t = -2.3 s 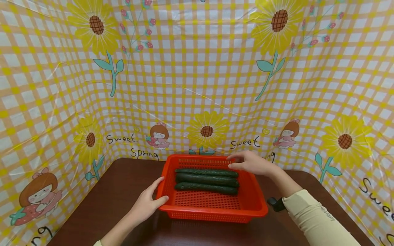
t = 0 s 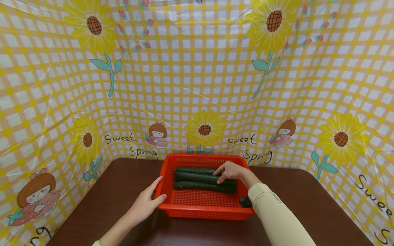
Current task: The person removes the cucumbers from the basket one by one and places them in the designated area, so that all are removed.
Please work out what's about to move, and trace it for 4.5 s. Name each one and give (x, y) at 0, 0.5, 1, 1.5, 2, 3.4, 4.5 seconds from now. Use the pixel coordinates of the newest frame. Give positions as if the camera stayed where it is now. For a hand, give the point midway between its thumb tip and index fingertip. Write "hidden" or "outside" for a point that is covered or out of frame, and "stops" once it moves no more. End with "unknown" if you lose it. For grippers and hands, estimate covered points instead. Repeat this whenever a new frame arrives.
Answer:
dark green cucumber: (205, 178) (205, 177) (205, 177) (205, 178) (205, 178) (215, 163) (248, 155)
right hand: (225, 177) (226, 179) (227, 179) (229, 180) (226, 181) (236, 164) (263, 159)

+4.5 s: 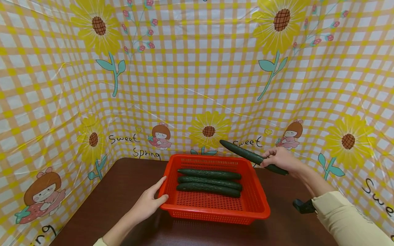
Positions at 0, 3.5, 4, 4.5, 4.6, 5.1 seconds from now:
dark green cucumber: (254, 158) hidden hidden (312, 198) stops

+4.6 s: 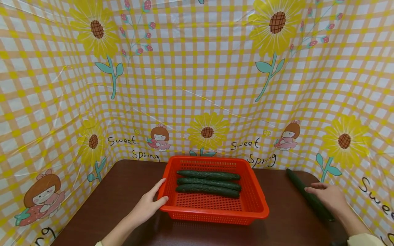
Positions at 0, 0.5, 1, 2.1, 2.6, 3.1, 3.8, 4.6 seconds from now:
right hand: (316, 184) (299, 173) (281, 167) (251, 159) (240, 161) (232, 165) (228, 171) (227, 172)

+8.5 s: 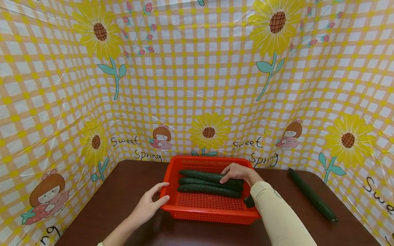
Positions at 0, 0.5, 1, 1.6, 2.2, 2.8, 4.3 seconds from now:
dark green cucumber: (211, 176) (211, 177) (212, 175) (214, 164) (221, 155) (232, 152) (268, 159)
right hand: (231, 178) (231, 178) (230, 176) (232, 165) (239, 157) (249, 154) (284, 162)

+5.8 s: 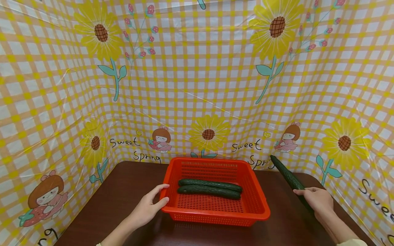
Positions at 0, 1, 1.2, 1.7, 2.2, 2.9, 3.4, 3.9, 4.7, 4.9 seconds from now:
dark green cucumber: (294, 183) (296, 193) (297, 193) (298, 193) (296, 197) (296, 197) (296, 197) hidden hidden hidden
right hand: (304, 190) (306, 198) (309, 199) (308, 197) (299, 189) (283, 179) (273, 173) (263, 169) (248, 166) (247, 165)

